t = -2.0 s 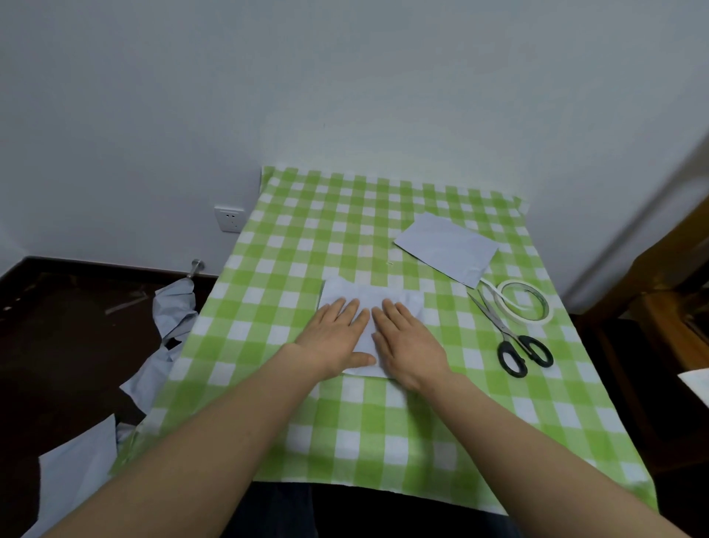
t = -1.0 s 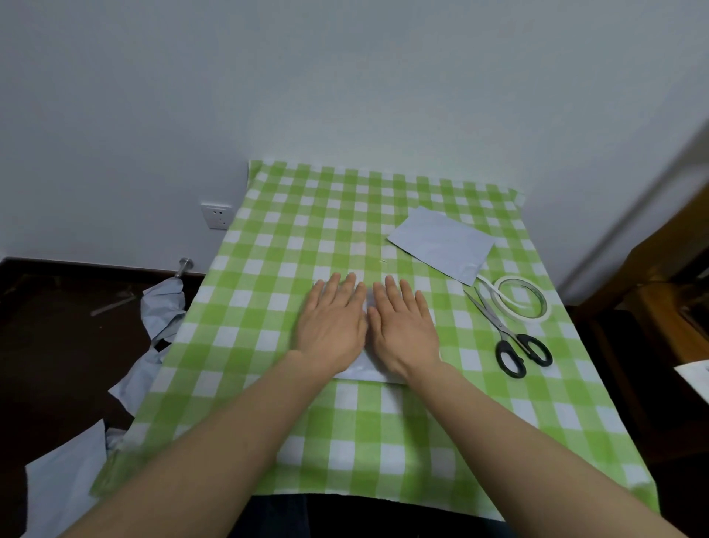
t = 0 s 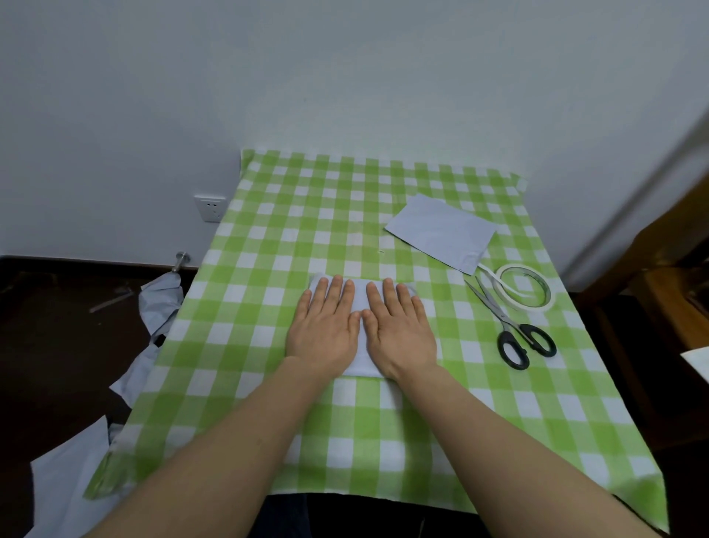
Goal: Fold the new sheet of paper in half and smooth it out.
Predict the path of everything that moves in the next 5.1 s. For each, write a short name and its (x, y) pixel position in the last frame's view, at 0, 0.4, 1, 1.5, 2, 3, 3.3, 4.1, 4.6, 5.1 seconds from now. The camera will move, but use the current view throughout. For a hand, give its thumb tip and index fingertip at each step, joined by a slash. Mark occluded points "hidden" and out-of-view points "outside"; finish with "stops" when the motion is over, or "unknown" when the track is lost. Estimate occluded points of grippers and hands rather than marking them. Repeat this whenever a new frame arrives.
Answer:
right hand: (368, 308)/(374, 279) (368, 309)/(372, 281) (369, 310)/(372, 280) (370, 315)/(371, 279) (370, 314)/(372, 279) (369, 314)/(371, 280) (369, 314)/(370, 280) (368, 315)/(372, 281) (367, 311)/(372, 281) (378, 291)/(373, 276)

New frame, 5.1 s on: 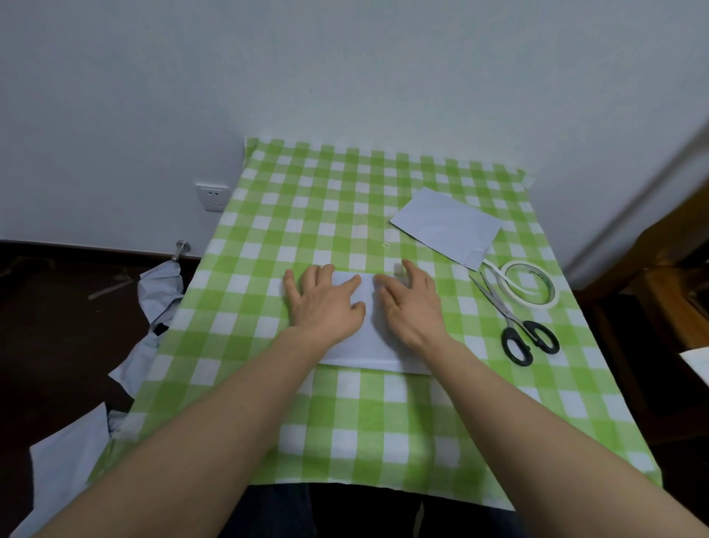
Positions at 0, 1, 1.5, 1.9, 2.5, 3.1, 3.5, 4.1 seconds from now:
left hand: (361, 295)/(357, 267) (364, 307)/(348, 273) (363, 293)/(353, 261) (362, 299)/(349, 264) (363, 298)/(350, 264) (363, 298)/(350, 265) (370, 304)/(372, 262) (344, 313)/(333, 277)
right hand: (383, 285)/(378, 270) (375, 301)/(379, 272) (376, 295)/(377, 267) (377, 298)/(378, 270) (376, 304)/(379, 276) (397, 312)/(411, 274) (392, 323)/(395, 286) (386, 313)/(392, 287)

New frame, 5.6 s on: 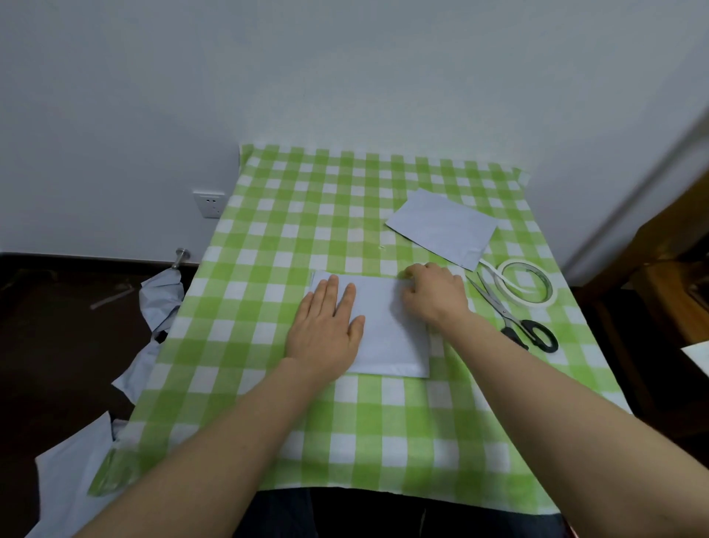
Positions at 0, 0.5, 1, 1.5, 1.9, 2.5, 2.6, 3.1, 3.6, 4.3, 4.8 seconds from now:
folded white sheet of paper: (367, 323) (366, 321) (369, 319) (369, 366) (360, 389) (356, 391) (356, 393) (365, 370) stops
left hand: (359, 311)/(349, 273) (358, 311)/(345, 274) (336, 267)/(288, 258) (327, 284)/(326, 285) (322, 321)/(318, 318) (403, 381)/(394, 338) (407, 391)/(397, 338) (385, 366)/(371, 322) (384, 367)/(370, 322) (383, 367)/(369, 323) (350, 361)/(335, 317)
right hand: (413, 287)/(409, 275) (399, 296)/(404, 288) (406, 288)/(413, 287) (432, 314)/(437, 316) (424, 351)/(433, 359) (419, 352)/(426, 362) (420, 351)/(424, 361) (422, 325)/(425, 333) (392, 361)/(401, 322) (408, 367)/(422, 326) (400, 376)/(407, 337)

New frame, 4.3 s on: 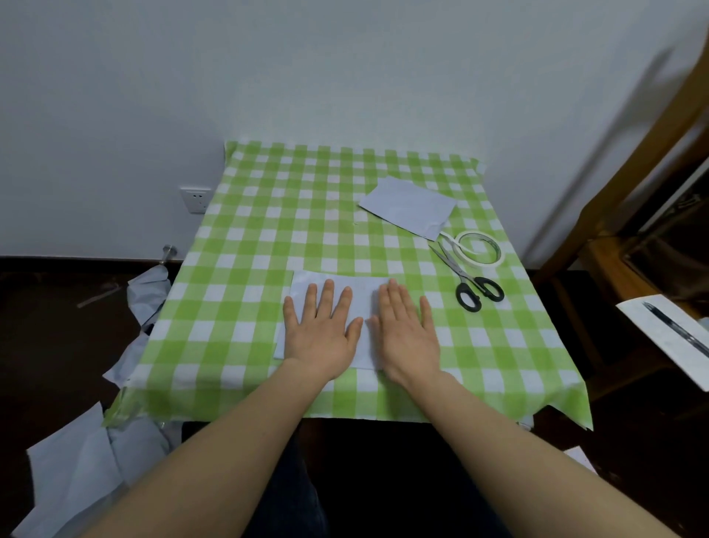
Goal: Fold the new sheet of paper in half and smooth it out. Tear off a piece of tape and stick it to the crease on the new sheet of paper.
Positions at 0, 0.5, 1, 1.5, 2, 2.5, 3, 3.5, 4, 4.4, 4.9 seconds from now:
roll of white tape: (479, 249) (479, 249) (479, 249) (479, 249) (479, 249) (477, 247) (481, 247) (417, 248) (388, 261) (394, 250) (393, 250)
left hand: (357, 314)/(345, 281) (329, 310)/(315, 277) (343, 300)/(333, 270) (341, 304)/(314, 268) (345, 287)/(324, 269) (389, 269)/(383, 254) (409, 263)/(405, 247) (410, 254)/(401, 240) (375, 258)/(372, 232) (359, 243)/(364, 225) (369, 238)/(368, 235)
right hand: (378, 312)/(389, 280) (371, 319)/(377, 292) (356, 303)/(362, 276) (367, 304)/(376, 276) (419, 267)/(415, 258) (497, 268)/(480, 254) (494, 227)/(483, 227) (447, 234)/(432, 224) (395, 245)/(396, 256) (386, 251)/(386, 245) (380, 254)/(383, 247)

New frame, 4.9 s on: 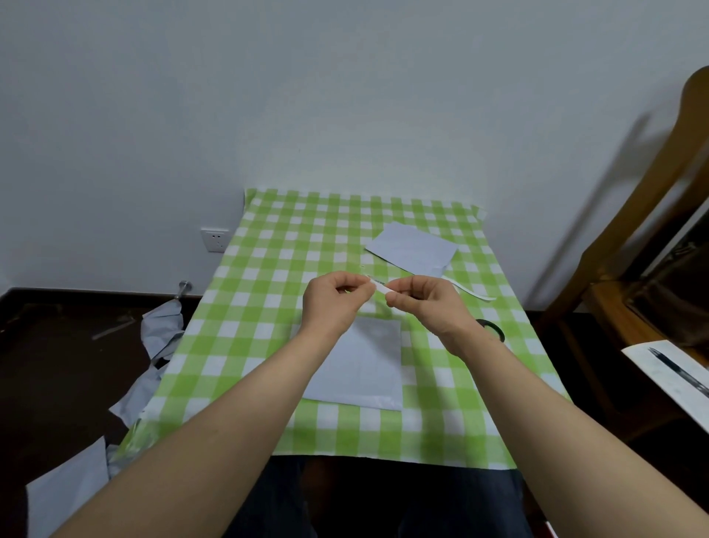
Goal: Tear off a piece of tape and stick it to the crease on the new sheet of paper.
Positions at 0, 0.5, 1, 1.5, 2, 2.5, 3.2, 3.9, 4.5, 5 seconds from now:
roll of white tape: (394, 294) (398, 293) (403, 279) (396, 283) stops
left hand: (373, 283)/(372, 280) (371, 281)/(370, 282) (360, 298)/(369, 287) (336, 301)/(336, 275) (328, 325)/(337, 310) (330, 329)/(332, 325) (334, 342)/(342, 331) (304, 359)/(324, 327) (328, 356)/(315, 335) (347, 338)/(341, 333)
right hand: (383, 297)/(385, 292) (397, 294)/(382, 282) (395, 286)/(389, 282) (388, 295)/(381, 291) (376, 332)/(375, 311) (387, 325)/(382, 325) (384, 358)/(367, 349) (404, 360)/(398, 357) (406, 362)/(398, 350) (407, 301)/(403, 302)

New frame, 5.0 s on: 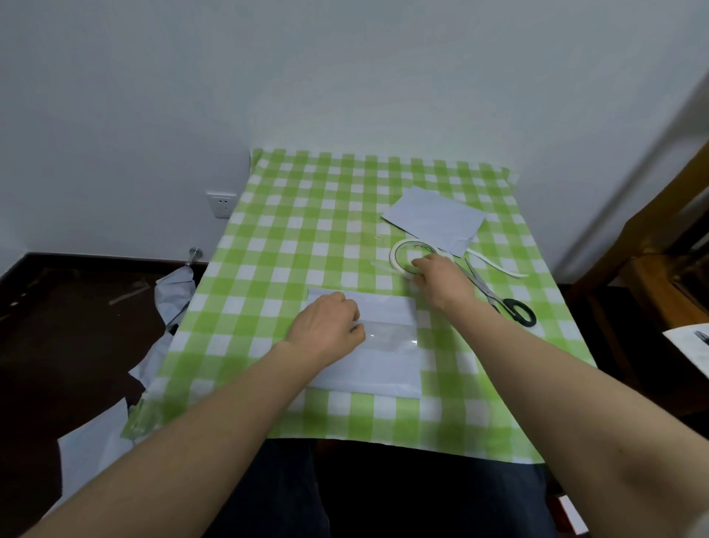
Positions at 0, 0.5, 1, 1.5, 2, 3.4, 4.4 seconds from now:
roll of white tape: (415, 258) (405, 246) (393, 262) (426, 266) (449, 293) (460, 339) (445, 349)
left hand: (359, 317)/(353, 311) (343, 272)/(344, 261) (350, 272)/(361, 256) (360, 260)/(356, 259) (349, 261)/(346, 262) (310, 315)/(298, 319) (303, 327)/(298, 329)
right hand: (426, 277)/(421, 278) (405, 257)/(407, 266) (399, 278)/(396, 275) (404, 269)/(407, 271) (428, 270)/(418, 260) (434, 316)/(429, 327) (419, 325)/(412, 334)

